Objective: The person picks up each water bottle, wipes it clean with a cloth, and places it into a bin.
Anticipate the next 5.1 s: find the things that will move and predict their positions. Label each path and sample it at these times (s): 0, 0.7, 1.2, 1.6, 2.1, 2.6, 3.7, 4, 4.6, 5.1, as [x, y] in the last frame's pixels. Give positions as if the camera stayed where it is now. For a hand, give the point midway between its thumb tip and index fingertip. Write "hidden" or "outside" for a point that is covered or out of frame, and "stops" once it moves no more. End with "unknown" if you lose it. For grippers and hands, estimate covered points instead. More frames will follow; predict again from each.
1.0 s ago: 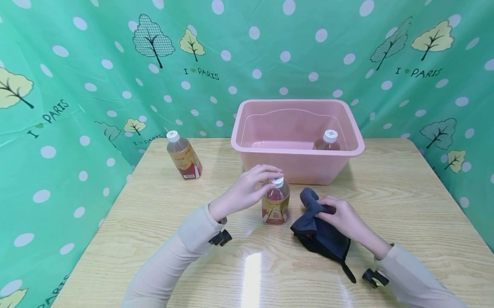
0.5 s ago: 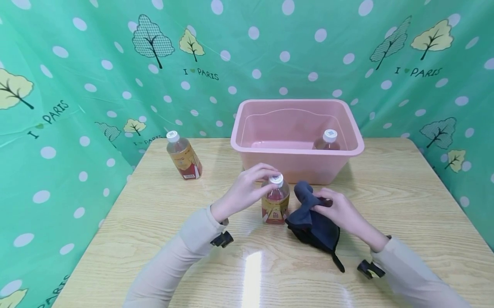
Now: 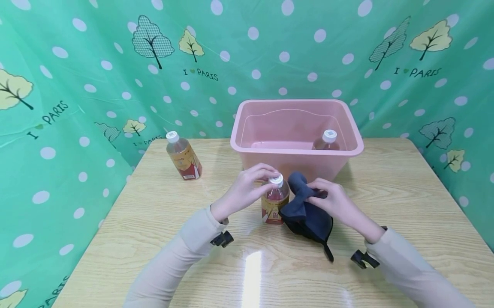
dark gray cloth: [307, 214] [300, 210] [299, 215] [302, 219] [305, 224] [306, 224] [301, 213] [300, 215] [303, 220] [306, 225]
right hand: [304, 195] [296, 192] [296, 197] [294, 201] [293, 205] [294, 205] [296, 195] [296, 197] [293, 202] [293, 205]

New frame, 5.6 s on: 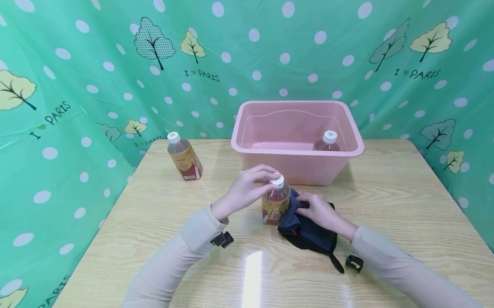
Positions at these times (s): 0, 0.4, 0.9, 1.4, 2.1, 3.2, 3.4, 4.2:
dark gray cloth: [307, 228] [304, 223] [303, 213] [300, 214] [304, 223] [307, 228] [310, 227] [317, 228]
right hand: [293, 208] [295, 203] [296, 195] [296, 197] [294, 204] [296, 207] [300, 207] [313, 209]

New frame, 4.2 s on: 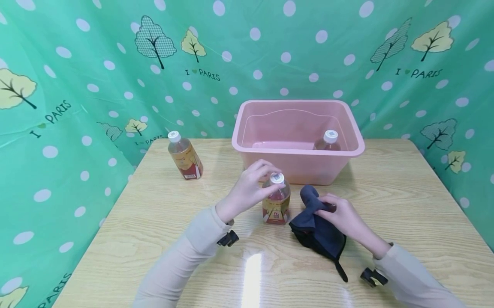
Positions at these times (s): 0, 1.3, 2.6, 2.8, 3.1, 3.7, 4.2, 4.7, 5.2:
dark gray cloth: [317, 228] [317, 227] [307, 215] [305, 213] [302, 210] [300, 213] [302, 218] [305, 223] [308, 227]
right hand: [313, 209] [314, 209] [306, 196] [304, 193] [300, 191] [297, 196] [296, 200] [295, 203] [294, 206]

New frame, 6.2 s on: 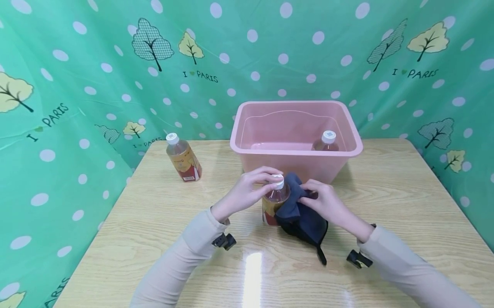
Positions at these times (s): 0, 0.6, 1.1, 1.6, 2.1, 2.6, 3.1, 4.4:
dark gray cloth: [302, 216] [300, 213] [300, 219] [304, 224] [306, 229] [305, 225] [301, 218] [303, 223]
right hand: [296, 196] [296, 195] [295, 200] [293, 204] [293, 207] [294, 205] [296, 199] [294, 204]

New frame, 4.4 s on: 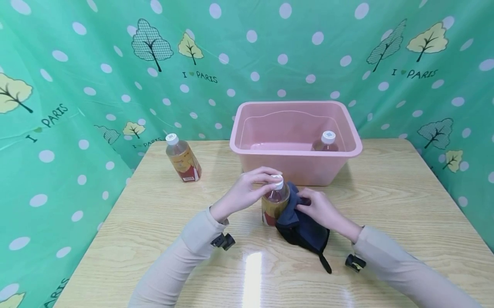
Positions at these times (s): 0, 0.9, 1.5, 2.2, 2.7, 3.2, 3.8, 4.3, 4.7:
dark gray cloth: [303, 223] [307, 230] [313, 229] [315, 230] [314, 229] [314, 228] [311, 225] [306, 218] [302, 213]
right hand: [293, 204] [294, 209] [306, 209] [310, 209] [312, 209] [311, 208] [308, 206] [304, 199] [300, 194]

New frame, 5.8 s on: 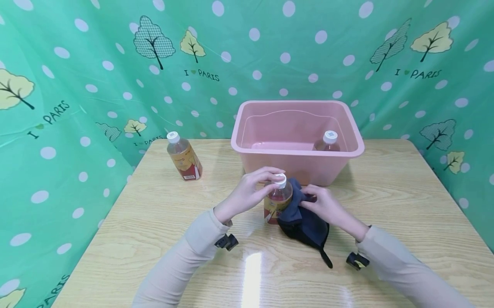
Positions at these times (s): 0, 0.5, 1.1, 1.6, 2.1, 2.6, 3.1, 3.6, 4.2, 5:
dark gray cloth: [303, 220] [307, 226] [306, 222] [304, 215] [303, 212] [303, 214] [305, 219] [307, 223] [308, 225] [317, 226]
right hand: [296, 201] [295, 206] [296, 202] [298, 195] [299, 193] [298, 196] [296, 199] [296, 202] [296, 204] [313, 208]

